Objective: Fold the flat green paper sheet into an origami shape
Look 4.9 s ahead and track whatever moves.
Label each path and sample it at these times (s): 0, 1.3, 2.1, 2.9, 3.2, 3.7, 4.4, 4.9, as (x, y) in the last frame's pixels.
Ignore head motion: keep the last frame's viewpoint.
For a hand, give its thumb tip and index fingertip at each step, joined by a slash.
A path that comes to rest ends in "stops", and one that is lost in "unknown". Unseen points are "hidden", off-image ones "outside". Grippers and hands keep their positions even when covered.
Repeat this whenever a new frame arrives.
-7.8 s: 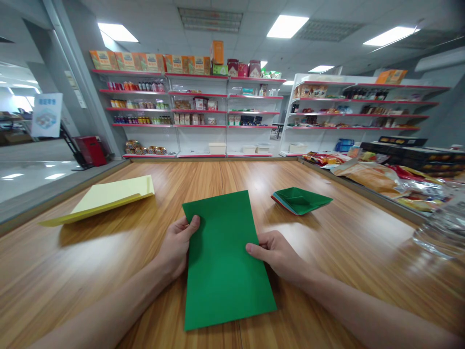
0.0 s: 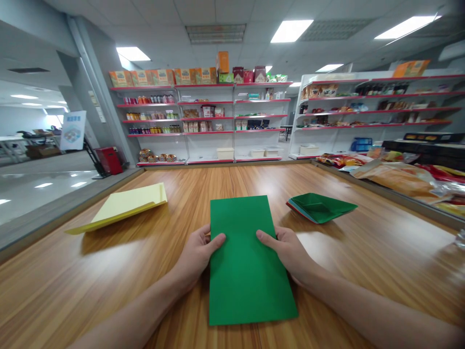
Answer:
green paper sheet: (246, 254) (253, 236) (247, 274) (242, 326) (241, 296) (237, 266) (242, 286) (235, 263)
left hand: (232, 241)/(234, 228) (232, 239)/(234, 244) (217, 227)/(221, 232) (256, 279)/(230, 286) (225, 251)/(201, 261) (196, 213)/(201, 225) (212, 222)/(218, 232) (222, 230)/(225, 225)
right hand: (259, 233)/(252, 236) (266, 224)/(261, 222) (257, 245)/(253, 253) (240, 268)/(266, 277) (259, 230)/(279, 245) (265, 222)/(282, 240) (254, 245)/(270, 263) (255, 237)/(255, 249)

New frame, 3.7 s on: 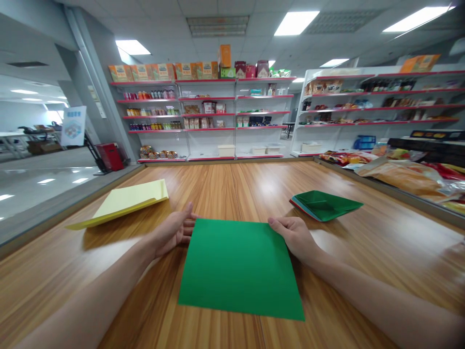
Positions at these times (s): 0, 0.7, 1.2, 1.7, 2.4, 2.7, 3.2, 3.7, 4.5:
green paper sheet: (239, 264) (245, 284) (238, 260) (248, 273) (250, 278) (250, 280) (249, 282) (247, 244) (250, 233)
left hand: (198, 210)/(203, 222) (215, 219)/(220, 229) (225, 227)/(227, 222) (229, 233)/(232, 236) (228, 228)/(232, 233) (228, 228)/(232, 233) (227, 227)/(231, 231) (235, 241)/(236, 244) (243, 252)/(242, 257)
right hand: (269, 219)/(285, 237) (257, 243)/(274, 261) (258, 234)/(258, 246) (259, 234)/(255, 240) (259, 235)/(255, 243) (260, 236)/(251, 236) (259, 234)/(254, 240) (262, 232)/(253, 221) (263, 230)/(255, 217)

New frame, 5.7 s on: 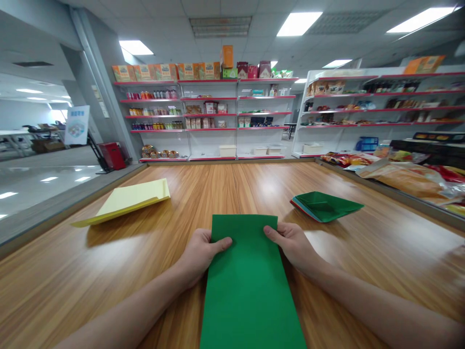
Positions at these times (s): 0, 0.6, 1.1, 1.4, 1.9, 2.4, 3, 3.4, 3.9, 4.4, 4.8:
right hand: (264, 229)/(257, 235) (267, 224)/(267, 243) (269, 223)/(270, 245) (270, 223)/(272, 246) (270, 222)/(279, 246) (263, 228)/(265, 247) (264, 227)/(264, 247) (264, 229)/(263, 247) (265, 227)/(265, 246) (264, 230)/(262, 244) (263, 232)/(260, 245)

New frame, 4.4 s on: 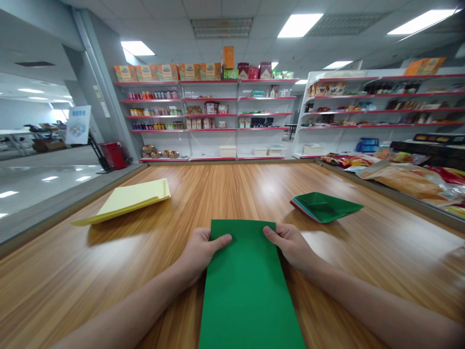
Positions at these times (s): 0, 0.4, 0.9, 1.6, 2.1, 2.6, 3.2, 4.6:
green paper sheet: (247, 284) (249, 286) (249, 287) (244, 286) (244, 284) (252, 272) (247, 225) (237, 226)
left hand: (235, 238)/(235, 240) (233, 233)/(234, 243) (227, 227)/(232, 236) (230, 232)/(231, 239) (231, 232)/(231, 240) (234, 243)/(238, 253) (234, 241)/(234, 241) (227, 231)/(230, 229)
right hand: (264, 230)/(262, 244) (263, 232)/(260, 245) (263, 232)/(260, 244) (261, 231)/(259, 244) (267, 225)/(266, 245) (270, 221)/(263, 231) (263, 232)/(255, 234) (267, 221)/(273, 245)

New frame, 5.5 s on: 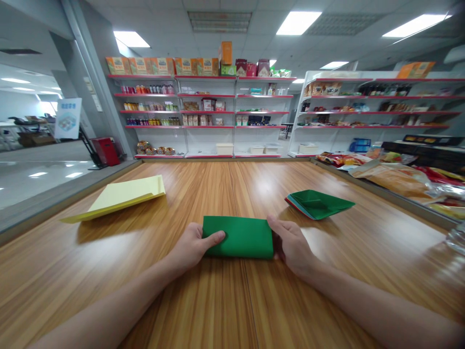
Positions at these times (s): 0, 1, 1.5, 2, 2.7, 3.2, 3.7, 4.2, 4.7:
green paper sheet: (238, 238) (246, 226) (245, 229) (249, 231) (251, 240) (253, 240) (251, 237) (247, 236) (240, 234)
left hand: (226, 235)/(226, 245) (217, 231)/(215, 204) (239, 261)/(240, 269) (240, 254)/(238, 263) (233, 246)/(227, 262) (225, 233)/(218, 251) (226, 236)/(225, 242) (238, 256)/(236, 267) (227, 256)/(230, 263)
right hand: (267, 215)/(272, 238) (250, 257)/(246, 262) (242, 260)/(244, 266) (243, 256)/(247, 267) (240, 272)/(250, 281) (242, 270)/(247, 281) (254, 261)/(257, 271) (247, 258)/(253, 270) (249, 259)/(250, 266)

